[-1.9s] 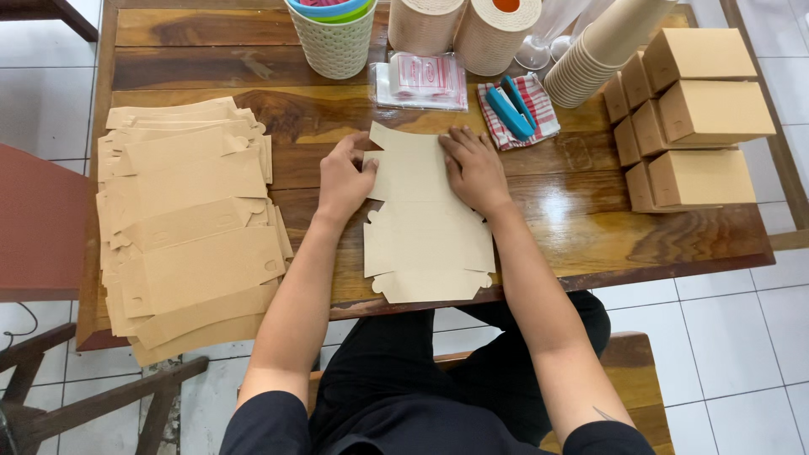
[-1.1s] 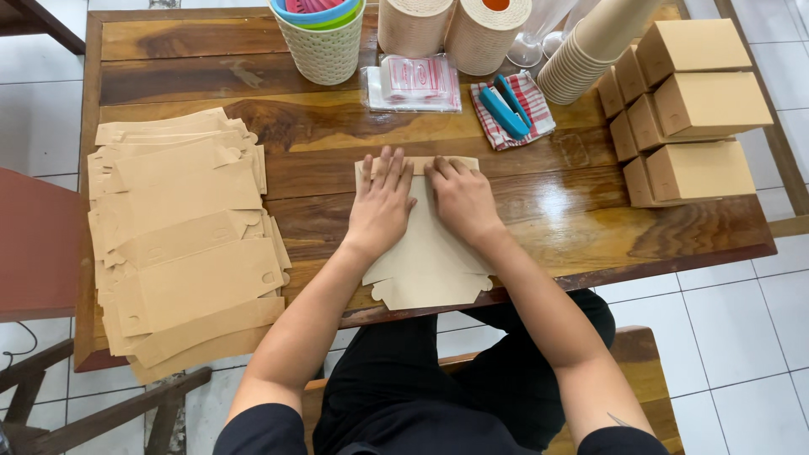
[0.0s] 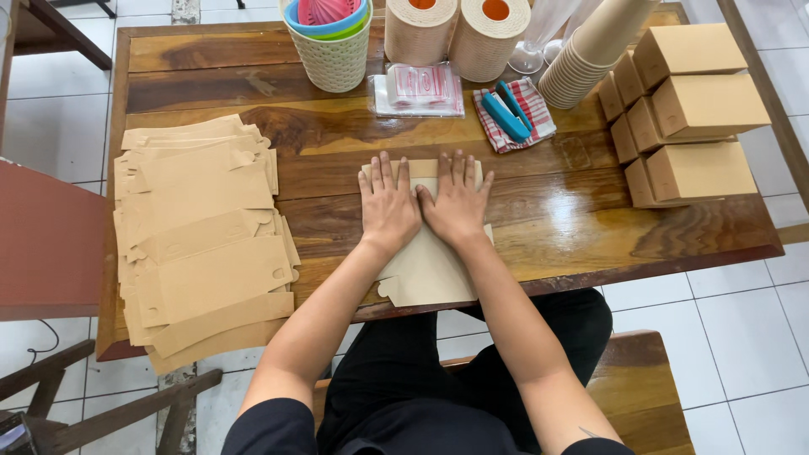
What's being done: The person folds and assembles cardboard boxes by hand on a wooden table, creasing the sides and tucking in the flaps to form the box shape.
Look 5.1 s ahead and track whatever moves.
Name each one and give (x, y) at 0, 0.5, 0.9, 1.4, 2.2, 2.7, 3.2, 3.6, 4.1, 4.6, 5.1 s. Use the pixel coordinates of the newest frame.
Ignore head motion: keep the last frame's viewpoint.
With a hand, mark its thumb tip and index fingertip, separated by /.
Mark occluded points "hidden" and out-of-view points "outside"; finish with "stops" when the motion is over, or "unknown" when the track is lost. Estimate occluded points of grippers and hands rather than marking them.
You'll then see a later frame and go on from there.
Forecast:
flat brown cardboard box blank: (426, 233) (426, 232) (426, 232) (424, 231) (425, 232) (419, 233) (410, 228) (406, 228) (407, 235) stops
left hand: (416, 192)/(403, 160) (416, 191)/(409, 160) (414, 187)/(405, 157) (411, 190)/(381, 163) (411, 196)/(371, 161) (444, 268)/(436, 231) (422, 242)/(414, 203) (427, 295)/(414, 254) (397, 226)/(389, 193) (394, 227)/(383, 188) (401, 222)/(381, 189)
right hand: (419, 187)/(442, 156) (418, 188)/(415, 162) (415, 187)/(415, 160) (424, 185)/(462, 159) (430, 182)/(462, 153) (419, 176)/(416, 158) (425, 172)/(420, 172) (421, 246)/(415, 234) (409, 228)/(402, 204) (399, 221)/(389, 192) (404, 217)/(431, 183)

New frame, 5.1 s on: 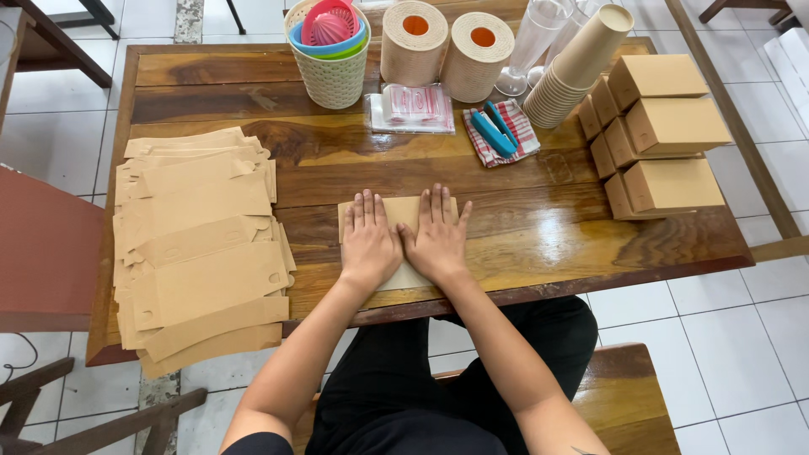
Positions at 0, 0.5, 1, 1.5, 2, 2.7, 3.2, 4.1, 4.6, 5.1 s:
flat brown cardboard box blank: (399, 243) (402, 241) (402, 241) (401, 243) (402, 241) (403, 237) (399, 224) (413, 240) (409, 244) (411, 246)
left hand: (396, 230)/(377, 198) (437, 243)/(405, 198) (399, 233)/(370, 197) (388, 233)/(378, 197) (386, 233)/(344, 198) (418, 273)/(419, 264) (414, 269)/(410, 232) (368, 297)/(343, 263) (424, 234)/(402, 197) (429, 228)/(410, 198)
right hand: (399, 225)/(425, 194) (403, 231)/(406, 197) (401, 227)/(407, 197) (394, 229)/(395, 197) (397, 284)/(399, 217) (414, 222)/(411, 218) (423, 195)/(426, 191) (398, 227)/(401, 205) (400, 231)/(405, 197) (427, 224)/(444, 195)

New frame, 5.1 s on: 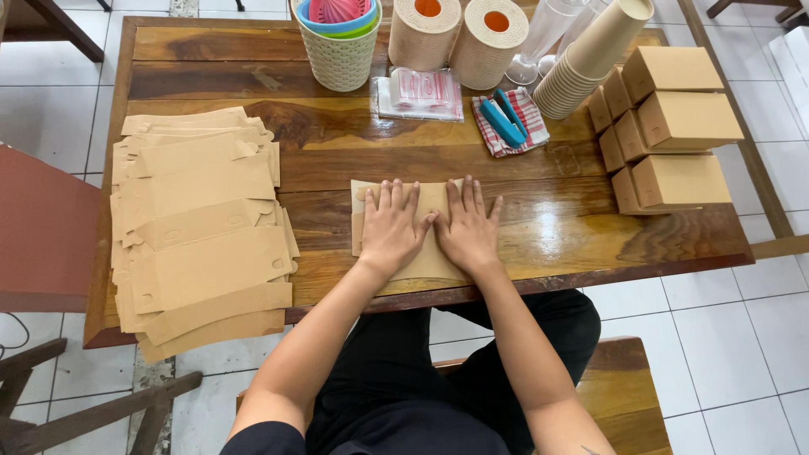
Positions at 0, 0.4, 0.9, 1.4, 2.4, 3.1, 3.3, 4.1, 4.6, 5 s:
flat brown cardboard box blank: (415, 235) (411, 231) (407, 231) (410, 231) (413, 240) (414, 240) (412, 231) (404, 234) (407, 248) (401, 258)
left hand: (435, 217)/(416, 186) (421, 219)/(420, 184) (387, 215)/(375, 183) (385, 215)/(377, 182) (387, 210)/(377, 190) (331, 208)/(348, 171) (358, 245)/(346, 215) (413, 240)/(411, 212) (395, 227)/(411, 214) (354, 246)/(380, 219)
right hand: (433, 214)/(450, 184) (429, 212)/(422, 181) (415, 213)/(422, 183) (392, 214)/(388, 184) (414, 311)/(416, 254) (445, 270)/(437, 266) (449, 197)/(442, 191) (447, 264)/(444, 259) (416, 196)/(417, 182) (400, 227)/(401, 199)

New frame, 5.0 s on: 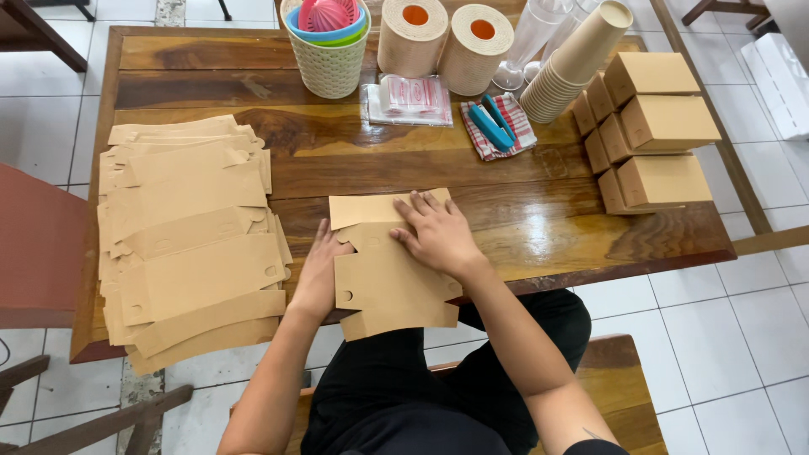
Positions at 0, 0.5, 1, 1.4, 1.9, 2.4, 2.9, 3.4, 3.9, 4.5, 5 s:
flat brown cardboard box blank: (396, 262) (397, 263) (399, 265) (399, 264) (398, 263) (400, 264) (400, 264) (401, 267) (419, 293) (415, 290) (413, 296)
left hand: (349, 252)/(374, 224) (402, 243)/(387, 209) (383, 240)/(377, 198) (379, 239)/(375, 197) (405, 236)/(415, 198) (399, 232)/(378, 196) (392, 223)/(370, 196) (383, 213)/(377, 200) (388, 239)/(395, 237) (391, 244)/(392, 245) (392, 243)/(394, 243)
right hand: (394, 231)/(395, 203) (396, 246)/(399, 208) (384, 234)/(383, 202) (385, 233)/(390, 200) (419, 220)/(418, 193) (411, 222)/(417, 193) (409, 222)/(418, 193) (402, 228)/(405, 190) (414, 232)/(417, 232) (411, 241)/(413, 246) (417, 243)/(420, 246)

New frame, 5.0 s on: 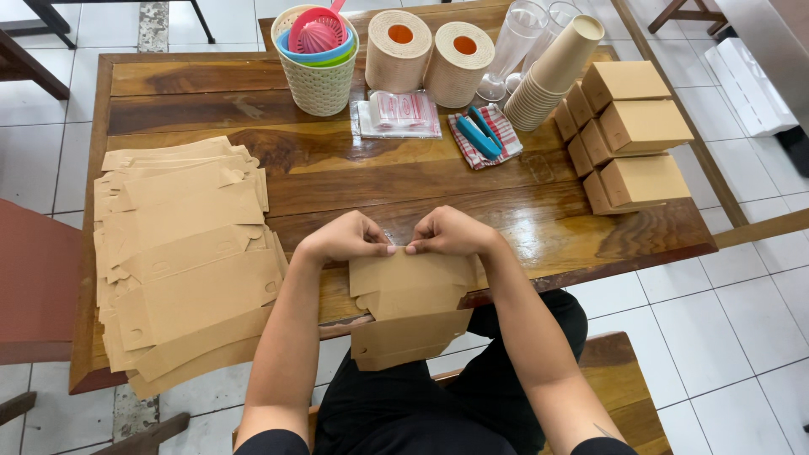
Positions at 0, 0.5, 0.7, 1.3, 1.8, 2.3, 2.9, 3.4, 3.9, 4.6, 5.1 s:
flat brown cardboard box blank: (412, 303) (406, 301) (407, 299) (407, 299) (409, 292) (405, 246) (404, 259) (406, 233) (384, 225) stops
left hand: (388, 252)/(390, 252) (389, 255)/(390, 254) (388, 255)/(391, 253) (384, 248)/(388, 248) (380, 233)/(384, 234) (357, 192)/(356, 198) (356, 189)/(359, 197) (356, 214)/(355, 185) (334, 215)/(310, 166) (442, 233)/(422, 207) (448, 235)/(435, 199)
right hand: (413, 251)/(416, 254) (419, 254)/(423, 256) (422, 252)/(424, 252) (431, 241)/(435, 244) (434, 223)/(437, 222) (398, 343)/(390, 273) (403, 320)/(400, 313) (487, 243)/(479, 241) (438, 201)/(451, 180) (433, 196)/(438, 161) (434, 198)/(438, 186)

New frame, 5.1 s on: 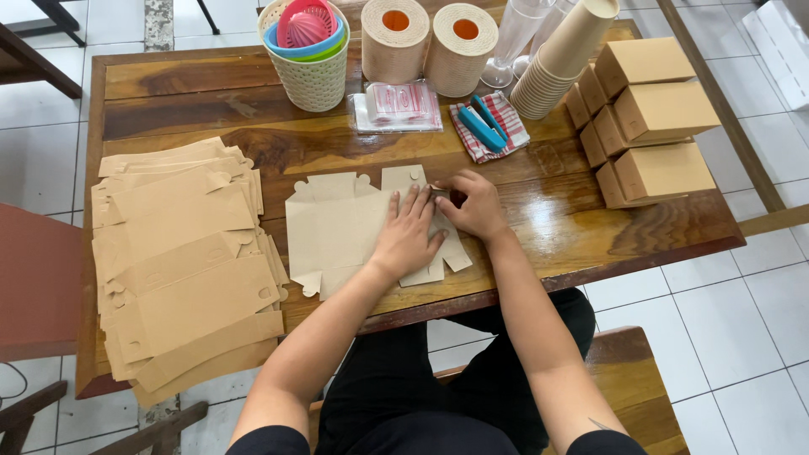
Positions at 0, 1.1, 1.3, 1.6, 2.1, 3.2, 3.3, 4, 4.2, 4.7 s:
left hand: (448, 237)/(435, 199) (448, 235)/(436, 191) (446, 236)/(435, 192) (447, 236)/(434, 193) (440, 247)/(433, 201) (433, 265)/(427, 210) (432, 264)/(427, 210) (400, 247)/(403, 207) (401, 248)/(399, 208) (402, 223)/(398, 186)
right hand: (433, 198)/(437, 186) (440, 200)/(441, 186) (440, 200)/(440, 193) (442, 193)/(448, 188) (445, 185)/(456, 178) (414, 181)/(411, 167) (415, 182)/(415, 174) (414, 175)/(416, 166) (410, 195)/(414, 190) (404, 207)/(403, 190)

